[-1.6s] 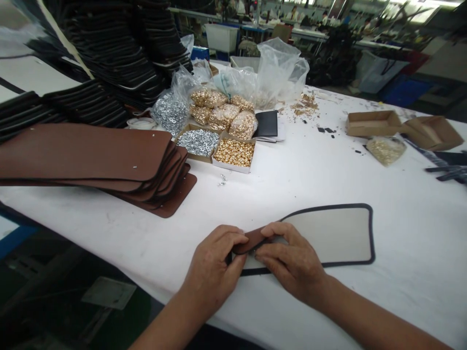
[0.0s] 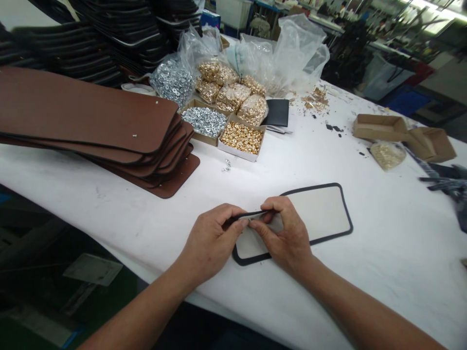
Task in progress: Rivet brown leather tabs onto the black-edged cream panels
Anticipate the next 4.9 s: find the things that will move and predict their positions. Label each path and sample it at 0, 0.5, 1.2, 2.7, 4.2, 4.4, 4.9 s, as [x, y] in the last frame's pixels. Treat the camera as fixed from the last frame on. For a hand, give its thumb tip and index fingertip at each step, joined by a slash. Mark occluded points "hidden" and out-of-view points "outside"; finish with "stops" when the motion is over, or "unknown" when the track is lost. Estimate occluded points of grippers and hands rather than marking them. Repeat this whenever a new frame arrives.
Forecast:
black-edged cream panel with brown leather back: [296, 224] [297, 220] [306, 224] [304, 223] [293, 224] stops
left hand: [246, 219]/[251, 221] [249, 223]/[251, 223] [252, 226]/[254, 225] [249, 231]/[261, 223] [248, 235]/[262, 229] [250, 231]/[260, 230] [249, 231]/[263, 226]
right hand: [256, 218]/[261, 207] [254, 220]/[251, 221] [259, 220]/[260, 212] [263, 225]/[263, 210] [262, 234]/[258, 234] [261, 232]/[258, 234] [260, 228]/[261, 233]

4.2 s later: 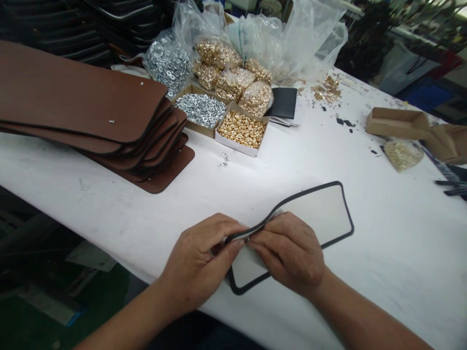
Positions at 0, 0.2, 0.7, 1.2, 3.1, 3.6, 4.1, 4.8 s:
black-edged cream panel with brown leather back: [292, 231] [291, 235] [293, 235] [298, 246] hidden hidden [223, 240] outside
right hand: [256, 240]/[251, 242] [255, 238]/[252, 241] [255, 234]/[254, 239] [254, 231]/[252, 228] [209, 164]/[211, 160] [218, 160]/[228, 159] [268, 203]/[271, 207] [261, 280]/[257, 284]

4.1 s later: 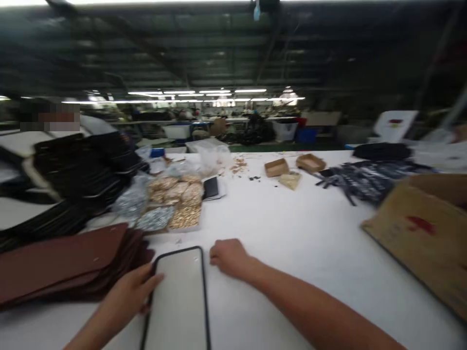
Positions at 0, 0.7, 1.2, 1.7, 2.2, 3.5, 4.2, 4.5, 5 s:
black-edged cream panel with brown leather back: [177, 309] outside outside outside outside outside outside outside outside
left hand: [179, 265]/[173, 273] [175, 310]/[182, 300] [176, 311]/[183, 301] [180, 313]/[187, 302] [176, 314]/[179, 310] [175, 298]/[180, 300] [174, 297]/[181, 297] [174, 298]/[182, 295] [176, 300]/[181, 293]
right hand: [210, 263]/[213, 264] [197, 316]/[195, 320] [200, 321]/[198, 322] [196, 306]/[192, 308] [193, 311]/[190, 316] [183, 298]/[180, 301] [179, 297]/[177, 299] [180, 295]/[182, 281] [181, 294]/[184, 292]

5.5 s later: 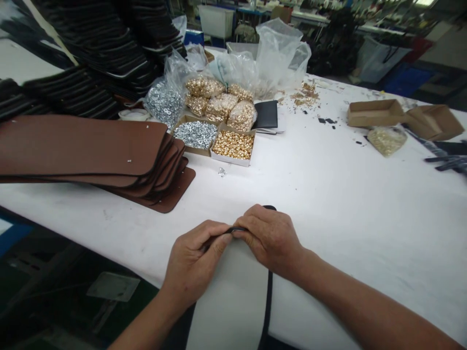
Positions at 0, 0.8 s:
black-edged cream panel with brown leather back: [233, 290] [242, 296]

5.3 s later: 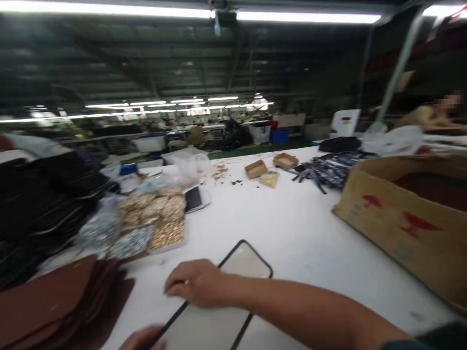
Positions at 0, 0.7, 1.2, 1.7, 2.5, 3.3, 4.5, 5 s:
black-edged cream panel with brown leather back: [215, 311] [240, 292] [240, 290] [232, 298] [231, 290] [218, 302] hidden hidden
left hand: [175, 315]/[175, 302] [180, 325]/[179, 324] [180, 320]/[181, 325] outside/[173, 349] outside/[187, 335] [176, 334]/[184, 327] unknown
right hand: [162, 296]/[164, 301] [186, 303]/[184, 310] [188, 300]/[190, 304] [194, 346]/outside [200, 344]/[198, 344] [183, 327]/[184, 331] unknown

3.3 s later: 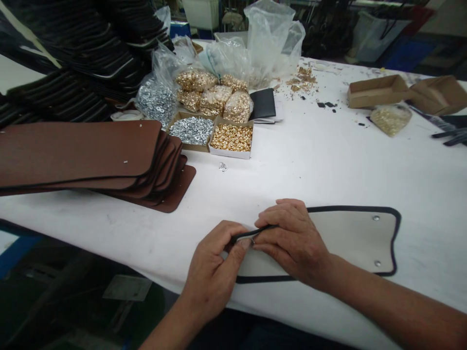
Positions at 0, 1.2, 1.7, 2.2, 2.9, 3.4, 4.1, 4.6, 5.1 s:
black-edged cream panel with brown leather back: [317, 244] hidden hidden [283, 242] [253, 283] [222, 254] [259, 258] [247, 284] [247, 284]

